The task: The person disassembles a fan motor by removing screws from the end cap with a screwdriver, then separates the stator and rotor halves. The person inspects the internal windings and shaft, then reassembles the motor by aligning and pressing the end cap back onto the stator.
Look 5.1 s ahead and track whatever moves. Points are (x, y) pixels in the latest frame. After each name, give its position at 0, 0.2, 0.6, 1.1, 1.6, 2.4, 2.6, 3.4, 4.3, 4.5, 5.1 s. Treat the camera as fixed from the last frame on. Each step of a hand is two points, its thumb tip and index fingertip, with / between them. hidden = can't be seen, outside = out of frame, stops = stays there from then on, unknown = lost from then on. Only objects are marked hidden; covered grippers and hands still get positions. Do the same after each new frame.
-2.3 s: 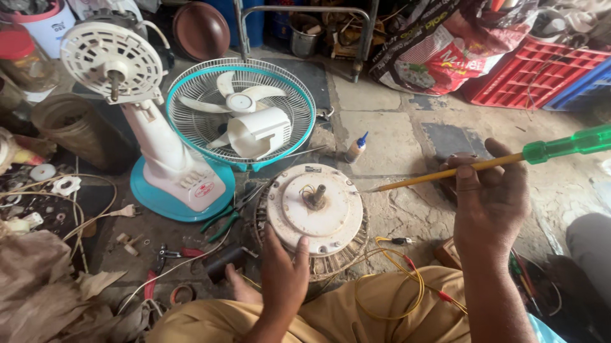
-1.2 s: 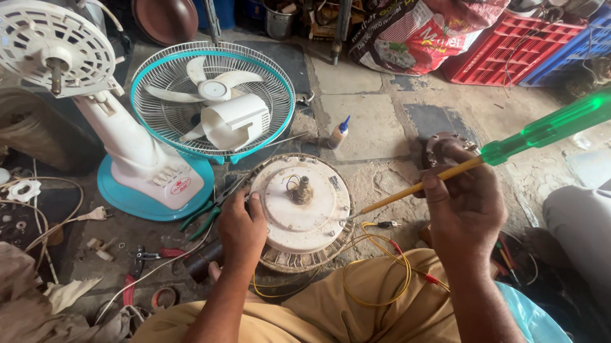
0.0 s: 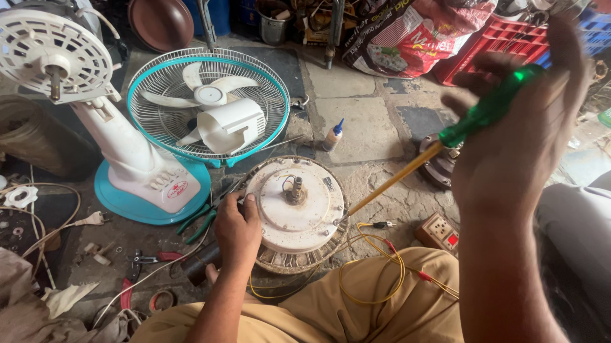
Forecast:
green-handled screwdriver with yellow shaft: (444, 141) (413, 139) (423, 181) (451, 178) (454, 179) (401, 216) (412, 170) (422, 147) (417, 141) (421, 140) (408, 133)
left hand: (251, 196)/(245, 196) (253, 195)/(247, 194) (256, 200)/(248, 198) (255, 202)/(248, 196) (252, 200)/(247, 195) (253, 198)/(246, 189) (252, 195)/(245, 187) (251, 192)/(243, 185) (254, 192)/(245, 186) (254, 191)/(245, 185) (335, 232)/(311, 216)
right hand: (539, 91)/(534, 54) (519, 31)/(465, 89) (577, 70)/(504, 142) (576, 110)/(530, 152) (562, 116)/(537, 151) (535, 90)/(483, 150) (498, 90)/(450, 115) (374, 181)/(382, 168) (380, 180)/(379, 162) (381, 176)/(380, 160) (379, 175)/(375, 160)

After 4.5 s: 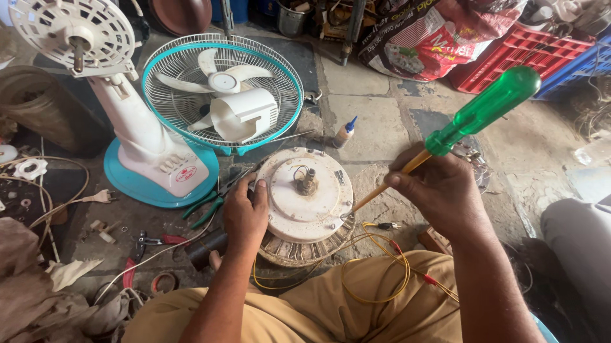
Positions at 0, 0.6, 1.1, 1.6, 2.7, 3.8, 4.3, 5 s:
green-handled screwdriver with yellow shaft: (439, 143) (429, 135) (444, 139) (452, 156) (430, 195) (359, 243) (351, 248) (347, 248)
white motor end cap with copper-wound stator: (306, 194) (304, 189) (304, 189) (303, 190) (305, 195) (305, 195) (307, 195) (279, 173)
left hand: (262, 182)/(254, 175) (341, 229)/(319, 211) (348, 222)/(333, 214) (350, 221)/(337, 212) (252, 187)/(251, 191) (129, 221)/(131, 212) (277, 197)/(266, 164) (236, 155)/(252, 158)
right hand: (395, 176)/(396, 160) (393, 175)/(391, 159) (400, 182)/(401, 163) (406, 183)/(403, 167) (419, 204)/(422, 195) (370, 238)/(365, 232) (363, 238)/(359, 233) (360, 240)/(354, 238)

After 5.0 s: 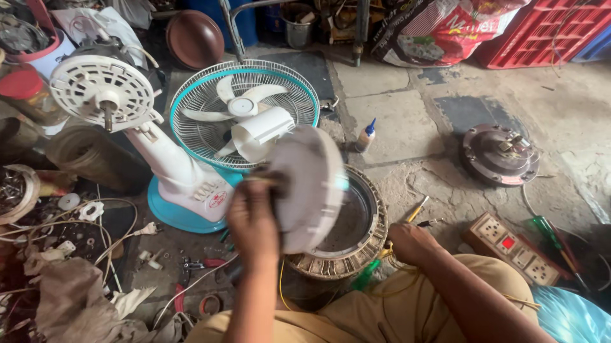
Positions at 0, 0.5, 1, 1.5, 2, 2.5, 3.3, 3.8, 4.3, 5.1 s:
green-handled screwdriver with yellow shaft: (385, 253) (384, 246) (385, 245) (370, 264) stops
white motor end cap with copper-wound stator: (301, 191) (210, 216) (241, 209) (234, 209) (257, 207) (284, 208) (273, 212) (275, 211) (279, 208) (289, 203)
round metal motor housing with rotor ring: (351, 212) (351, 212) (351, 212) (331, 208) (370, 190) (406, 184) (421, 191) stops
left hand: (257, 179)/(273, 178) (209, 190)/(234, 182) (210, 202)/(229, 191) (208, 199)/(225, 184) (236, 199)/(252, 185) (255, 202)/(271, 189) (247, 199)/(263, 189) (248, 201)/(264, 191) (253, 201)/(268, 192) (261, 195)/(275, 190)
right hand: (398, 243)/(392, 241) (397, 226)/(397, 223) (400, 217)/(396, 214) (365, 206)/(376, 194) (406, 200)/(412, 192) (442, 197)/(438, 195) (436, 202)/(438, 206) (437, 207)/(436, 208) (431, 200)/(432, 200) (304, 213)/(304, 193)

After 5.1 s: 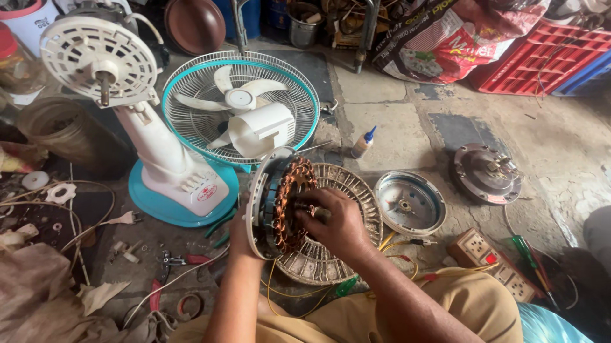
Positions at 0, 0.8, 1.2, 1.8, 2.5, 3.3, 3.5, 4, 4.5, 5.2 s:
white motor end cap with copper-wound stator: (281, 204) (287, 204) (309, 202) (310, 186) (312, 187) (295, 189) stops
left hand: (251, 193)/(265, 190) (249, 193)/(268, 191) (251, 177)/(254, 172) (283, 186)/(283, 171) (288, 187)/(288, 171) (261, 188)/(259, 174) (258, 187)/(260, 173) (261, 186)/(265, 172) (270, 191)/(268, 171) (275, 195)/(267, 178)
right hand: (298, 215)/(299, 195) (304, 260)/(337, 174) (305, 255)/(345, 160) (331, 181)/(341, 167) (316, 233)/(348, 155) (383, 227)/(395, 202) (377, 228)/(387, 205) (375, 232)/(381, 212) (376, 232)/(379, 220) (398, 224)/(411, 207)

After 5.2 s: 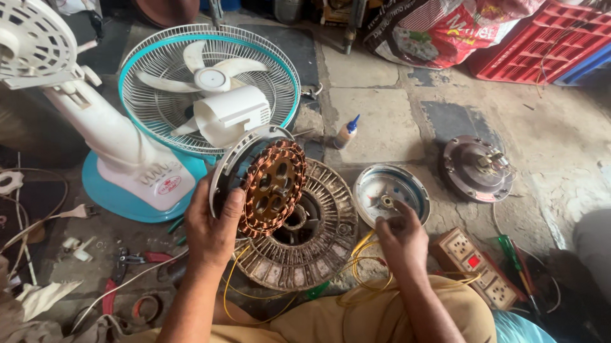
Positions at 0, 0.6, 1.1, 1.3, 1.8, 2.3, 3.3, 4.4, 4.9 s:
white motor end cap with copper-wound stator: (261, 184) (263, 183) (263, 181) (274, 179) (333, 208) (302, 211) (305, 217) (294, 221) (288, 223)
left hand: (236, 191)/(231, 170) (238, 190)/(232, 170) (228, 182)/(233, 166) (243, 177)/(249, 168) (290, 253)/(251, 190) (243, 191)/(258, 170) (257, 198)/(264, 181) (267, 213)/(261, 190) (271, 219)/(264, 195)
right hand: (380, 220)/(395, 201) (374, 221)/(384, 205) (331, 206)/(357, 167) (336, 130)/(324, 140) (397, 189)/(367, 182) (360, 191)/(332, 187) (352, 194)/(344, 173) (346, 197)/(343, 180) (347, 246)/(344, 236)

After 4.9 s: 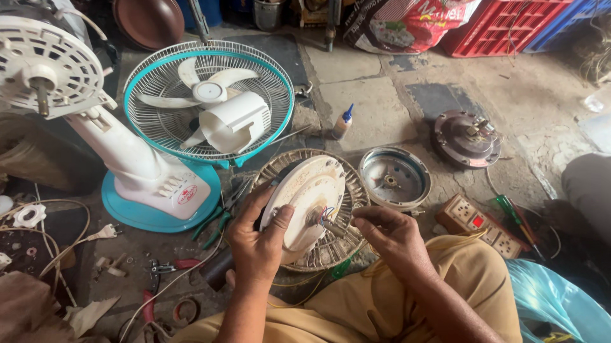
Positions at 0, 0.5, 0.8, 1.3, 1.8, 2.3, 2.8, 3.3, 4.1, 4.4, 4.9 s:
white motor end cap with copper-wound stator: (305, 208) (307, 208) (308, 208) (309, 207) (312, 204) (317, 204) (317, 204) (316, 200) stops
left hand: (289, 206)/(278, 185) (293, 207)/(282, 185) (296, 205)/(284, 183) (298, 204)/(286, 184) stops
right hand: (359, 224)/(355, 216) (339, 221)/(336, 218) (343, 223)/(343, 221) (337, 224)/(335, 215) (350, 229)/(346, 219) (362, 237)/(363, 229) (380, 222)/(371, 219) (339, 209)/(340, 204) (338, 204)/(335, 196) (349, 208)/(334, 203) (347, 186)/(349, 192)

